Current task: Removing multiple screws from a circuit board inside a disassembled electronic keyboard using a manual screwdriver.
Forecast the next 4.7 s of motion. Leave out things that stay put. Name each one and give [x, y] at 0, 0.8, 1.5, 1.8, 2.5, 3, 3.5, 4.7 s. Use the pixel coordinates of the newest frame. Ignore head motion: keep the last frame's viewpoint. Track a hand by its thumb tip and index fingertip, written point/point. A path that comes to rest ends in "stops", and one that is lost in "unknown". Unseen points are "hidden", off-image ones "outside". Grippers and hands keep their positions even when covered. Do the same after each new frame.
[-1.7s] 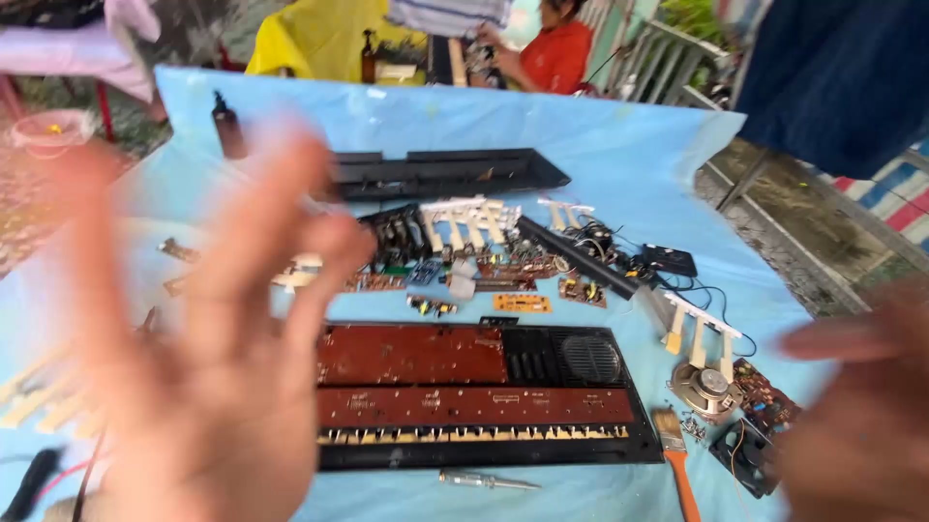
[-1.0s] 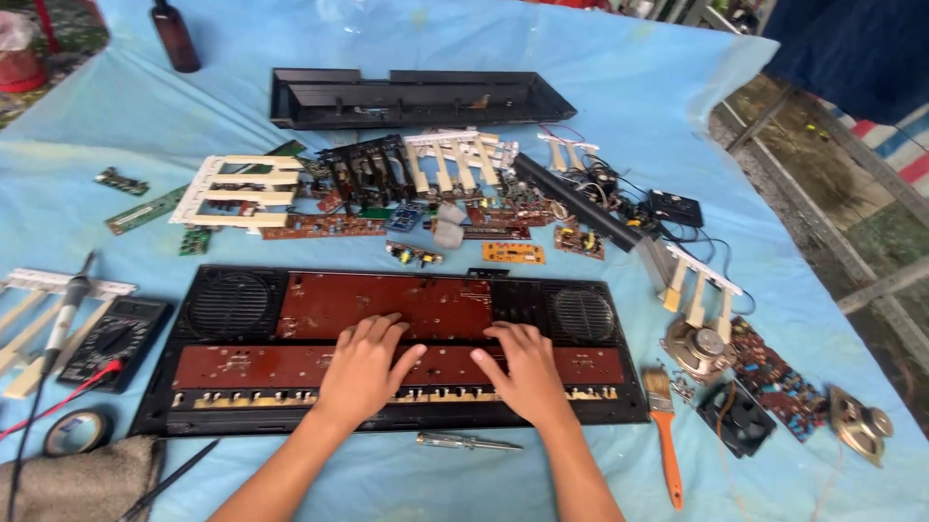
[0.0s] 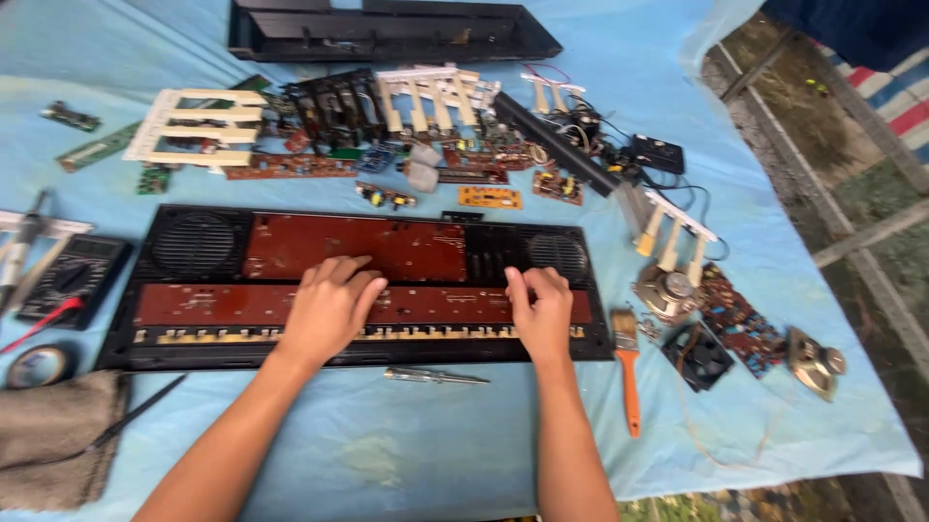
clear-handled screwdriver: [434, 376] [420, 365] [473, 272] [495, 273] [465, 276] stops
left hand: [381, 285]/[376, 280] [375, 308]/[377, 286] [390, 381]/[384, 286] [392, 378]/[384, 283] [391, 378]/[383, 287] [391, 381]/[385, 288] [395, 378]/[387, 288] [395, 375]/[390, 286]
right hand: [511, 271]/[512, 299] [431, 375]/[433, 368] [475, 271]/[476, 267] [490, 265]/[499, 269] [455, 274]/[458, 268] [446, 272]/[449, 276] [472, 248]/[466, 288] [494, 234]/[485, 275]

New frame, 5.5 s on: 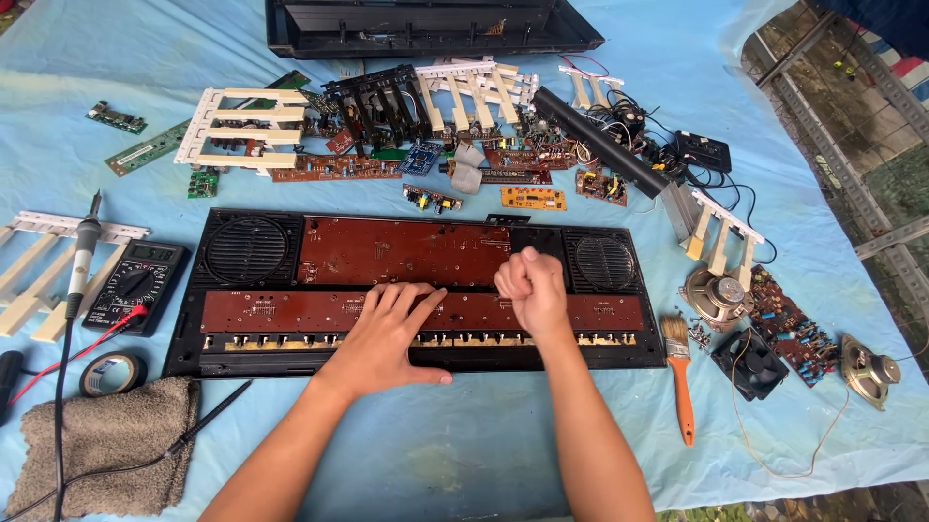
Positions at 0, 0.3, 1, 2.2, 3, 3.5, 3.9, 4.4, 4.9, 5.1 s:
clear-handled screwdriver: [518, 286] [498, 287] [484, 285] [473, 278] [477, 282] [466, 277] stops
left hand: [450, 385]/[442, 294] [450, 386]/[439, 292] [447, 384]/[434, 294] [449, 383]/[438, 293] [450, 383]/[437, 292] [450, 384]/[438, 292] [450, 384]/[438, 292] [449, 383]/[439, 292] [448, 385]/[437, 293] [457, 365]/[439, 291]
right hand: [535, 245]/[529, 292] [550, 246]/[522, 290] [535, 256]/[499, 291] [500, 220]/[484, 262] [463, 277]/[502, 288] [486, 287]/[470, 272] [465, 292]/[479, 278] [473, 286]/[475, 277] [471, 282]/[477, 271] [478, 283]/[473, 266]

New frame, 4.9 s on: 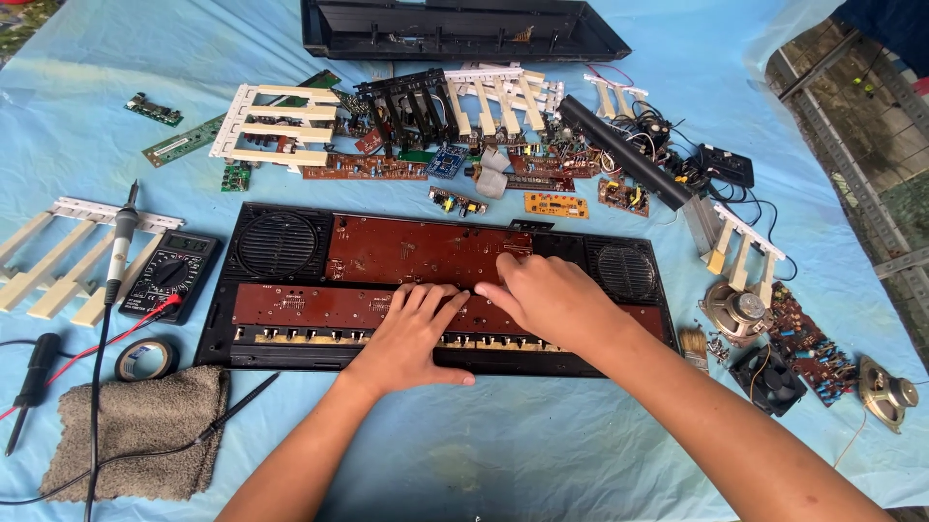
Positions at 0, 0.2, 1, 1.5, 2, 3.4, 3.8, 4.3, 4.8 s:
clear-handled screwdriver: [501, 287] [502, 288] [617, 368] [552, 433] [568, 422] [673, 303] [532, 298] [516, 308] [503, 295]
left hand: [474, 386]/[466, 296] [484, 368]/[468, 293] [469, 297]/[478, 296] [475, 299]/[471, 296] [562, 370]/[534, 381] [474, 343]/[459, 292] [471, 377]/[456, 292] [466, 380]/[456, 292] [465, 383]/[446, 286]
right hand: [504, 287]/[509, 276] [511, 288]/[507, 271] [648, 348]/[624, 354] [565, 385]/[545, 408] [561, 392]/[558, 382] [695, 284]/[690, 287] [535, 280]/[551, 284] [526, 299]/[541, 300] [507, 288]/[521, 291]

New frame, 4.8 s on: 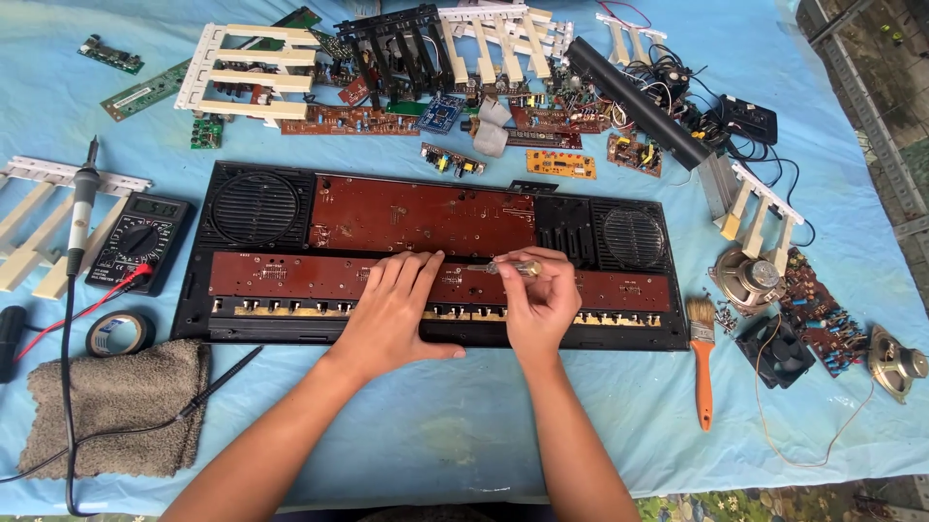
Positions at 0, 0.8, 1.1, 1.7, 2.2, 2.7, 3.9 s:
clear-handled screwdriver: [501, 268] [472, 255] [480, 252] [483, 273] [471, 260] [461, 259] [463, 259]
left hand: [460, 358]/[440, 257] [463, 357]/[441, 259] [465, 351]/[442, 259] [474, 276]/[478, 270] [468, 269]/[466, 265] stops
right hand: [505, 261]/[521, 264] [462, 257]/[463, 256] [465, 249]/[477, 245] [527, 290]/[537, 261] [747, 315]/[753, 314] [757, 325]/[762, 328] [703, 305]/[706, 302]

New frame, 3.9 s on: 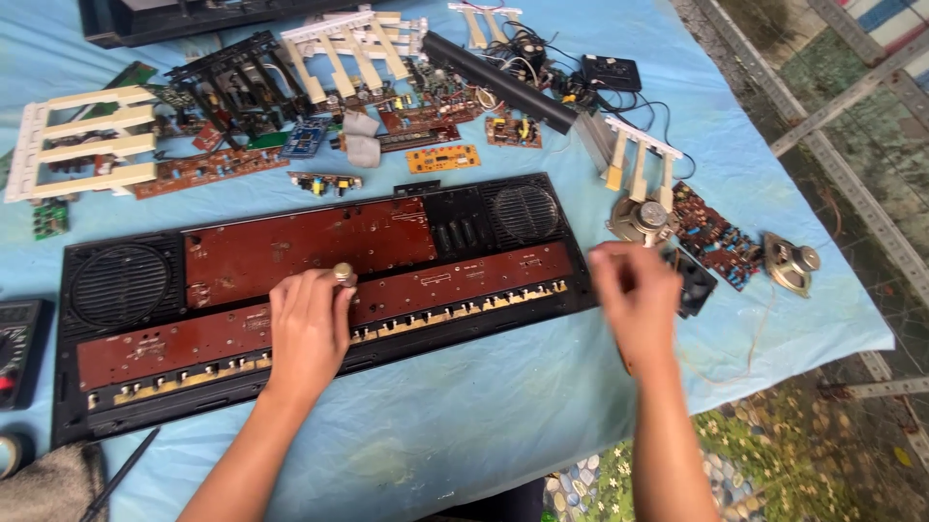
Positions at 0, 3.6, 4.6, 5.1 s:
clear-handled screwdriver: [343, 278] [350, 302] [326, 291] [339, 285]
right hand: [585, 259]/[588, 255] [366, 272]/[361, 323] [322, 233]/[328, 295] [359, 236]/[347, 290]

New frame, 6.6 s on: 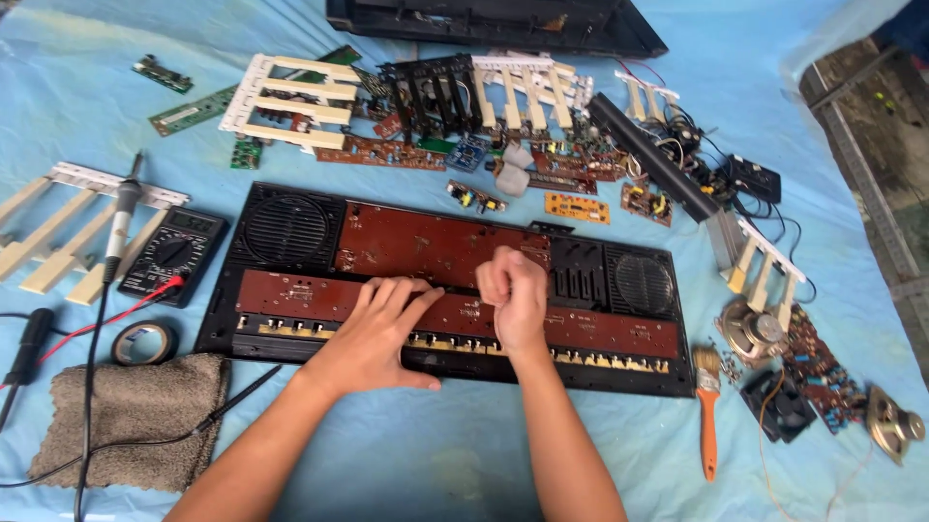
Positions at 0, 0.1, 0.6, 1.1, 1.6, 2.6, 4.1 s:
right hand: [514, 251]/[504, 295] [497, 257]/[497, 303] [508, 239]/[495, 292] [536, 263]/[498, 307] [516, 246]/[517, 296] [522, 265]/[523, 316] [517, 258]/[523, 309]

